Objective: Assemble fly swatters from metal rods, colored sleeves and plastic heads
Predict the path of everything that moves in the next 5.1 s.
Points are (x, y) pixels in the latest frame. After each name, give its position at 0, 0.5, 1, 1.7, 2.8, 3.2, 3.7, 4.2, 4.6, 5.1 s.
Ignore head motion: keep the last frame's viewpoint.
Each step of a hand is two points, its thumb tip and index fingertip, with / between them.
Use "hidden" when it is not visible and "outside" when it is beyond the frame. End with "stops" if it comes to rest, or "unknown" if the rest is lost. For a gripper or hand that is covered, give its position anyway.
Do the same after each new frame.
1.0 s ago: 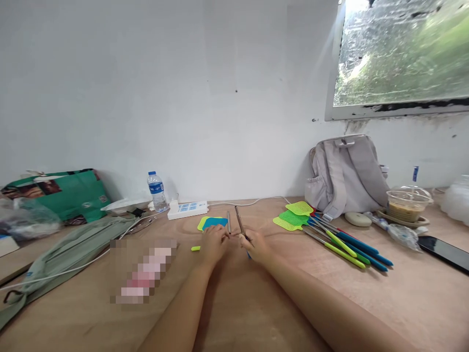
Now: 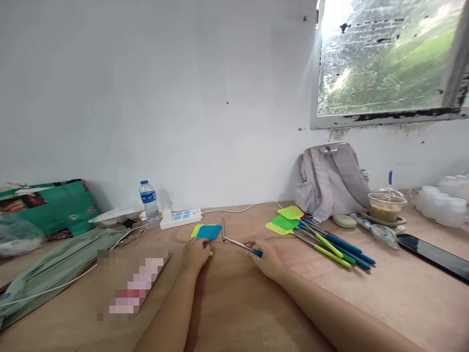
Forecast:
metal rod: (238, 244) (255, 264) (253, 263) (253, 265) (252, 257) (247, 258) (252, 248) (250, 249) (251, 247) (250, 252)
blue handle sleeve: (257, 252) (278, 262) (278, 263) (278, 263) (278, 262) (275, 264) (278, 258) (275, 260) (276, 260) (273, 264)
blue swatter head: (210, 232) (210, 232) (210, 232) (210, 232) (211, 240) (197, 224) (216, 232) (214, 231) (216, 228) (218, 229)
left hand: (206, 246)/(207, 242) (205, 248)/(209, 244) (203, 246)/(206, 242) (204, 246)/(210, 238) (199, 249)/(207, 229) (210, 230)/(204, 229) (227, 233)/(223, 236) (231, 236)/(227, 236) (233, 236)/(229, 237) (237, 238)/(233, 240)
right hand: (249, 254)/(244, 248) (269, 264)/(263, 265) (269, 264)/(267, 267) (268, 265)/(266, 268) (269, 260)/(267, 264) (264, 262)/(265, 266) (269, 256)/(266, 257) (267, 257)/(262, 256) (266, 257)/(263, 255) (264, 259)/(264, 264)

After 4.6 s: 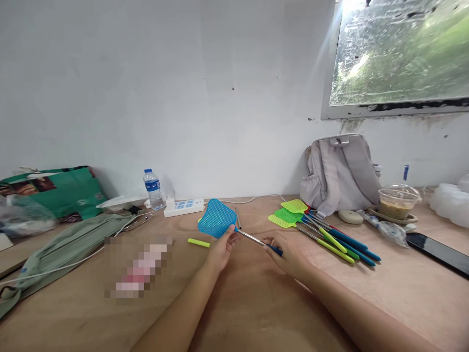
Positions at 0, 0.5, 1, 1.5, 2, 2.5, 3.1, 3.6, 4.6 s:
metal rod: (252, 238) (251, 242) (256, 240) (252, 241) (303, 205) (315, 217) stops
blue handle sleeve: (277, 251) (273, 255) (276, 257) (270, 251) (320, 217) (338, 233) stops
blue swatter head: (218, 218) (220, 219) (225, 213) (221, 219) (280, 191) (294, 205) stops
lime handle sleeve: (199, 242) (199, 242) (199, 242) (199, 242) (205, 244) (214, 245) (231, 243) (222, 229) (234, 226)
metal rod: (238, 217) (238, 217) (238, 217) (238, 217) (238, 217) (238, 217) (238, 217) (238, 220) (249, 224)
left hand: (234, 226)/(231, 227) (238, 228)/(234, 230) (244, 226)/(242, 227) (240, 228)/(236, 234) (198, 231)/(199, 229) (204, 243)/(211, 235) (225, 248)/(231, 243) (221, 236)/(222, 237) (235, 232)/(237, 232)
right hand: (267, 248)/(264, 246) (264, 250)/(264, 254) (264, 246)/(271, 250) (265, 254)/(261, 247) (316, 218)/(314, 216) (296, 226)/(289, 220) (244, 242)/(231, 235) (242, 237)/(243, 233) (261, 229)/(257, 228)

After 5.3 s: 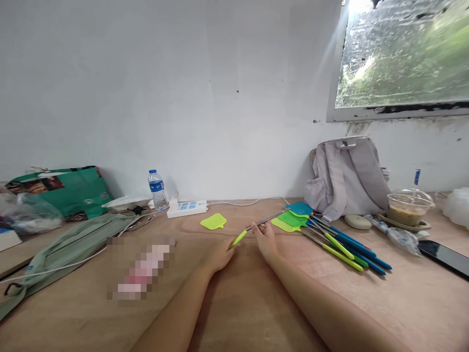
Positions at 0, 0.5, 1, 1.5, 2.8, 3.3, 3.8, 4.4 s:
lime handle sleeve: (240, 238) (245, 239) (262, 238) hidden hidden hidden hidden hidden
metal rod: (264, 222) (260, 221) (267, 212) (269, 211) (267, 211) (268, 209) (227, 245) (235, 237)
lime swatter head: (214, 221) (214, 221) (214, 221) (224, 230) (228, 240) (220, 221) (203, 224) (210, 222)
left hand: (240, 244)/(241, 246) (246, 249)/(249, 238) (227, 242)/(220, 228) (227, 240)/(222, 234) (238, 246)/(226, 235) (223, 227)/(223, 233) (206, 231)/(206, 230) (218, 229)/(216, 224)
right hand: (252, 223)/(256, 224) (249, 226)/(246, 235) (261, 221)/(260, 231) (267, 219)/(271, 229) (270, 217)/(267, 225) (271, 217)/(267, 219) (238, 251)/(233, 248) (242, 242)/(237, 240)

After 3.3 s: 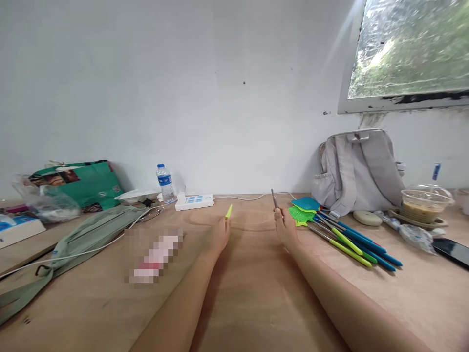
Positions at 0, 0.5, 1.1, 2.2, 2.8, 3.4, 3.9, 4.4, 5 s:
metal rod: (275, 203) (234, 237) (242, 229) (241, 228) (242, 229) (245, 229) (248, 228) (249, 236) (248, 228)
lime swatter head: (229, 212) (213, 215) (219, 213) (221, 214) (211, 212) (214, 210) (219, 211) (222, 210) (223, 195)
left hand: (229, 220)/(229, 226) (213, 223)/(212, 222) (224, 222)/(223, 217) (225, 222)/(222, 220) (225, 224)/(223, 221) (231, 218)/(228, 218) (238, 221)/(235, 218) (239, 223)/(236, 220) (240, 214)/(239, 217)
right hand: (278, 211)/(273, 212) (244, 243)/(239, 240) (248, 235)/(243, 233) (249, 233)/(244, 232) (250, 235)/(246, 234) (250, 235)/(247, 233) (251, 230)/(255, 240) (248, 232)/(253, 243) (246, 233)/(247, 238)

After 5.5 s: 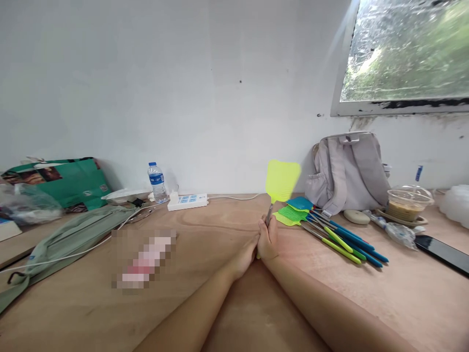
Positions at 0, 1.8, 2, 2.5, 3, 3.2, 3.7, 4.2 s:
lime handle sleeve: hidden (253, 247) (251, 246) (238, 235) (268, 251) (287, 247) (333, 238) (333, 238)
metal rod: (268, 215) (273, 236) (270, 235) (253, 223) (279, 217) (295, 201) (311, 223) (311, 223)
lime swatter head: (282, 180) (294, 220) (291, 218) (271, 204) (289, 182) (283, 175) (290, 207) (290, 207)
left hand: (260, 236)/(264, 232) (261, 249)/(264, 243) (256, 247)/(259, 241) (243, 235)/(244, 234) (274, 267)/(269, 235) (254, 254)/(256, 234) (245, 250)/(247, 249) (248, 252)/(245, 259)

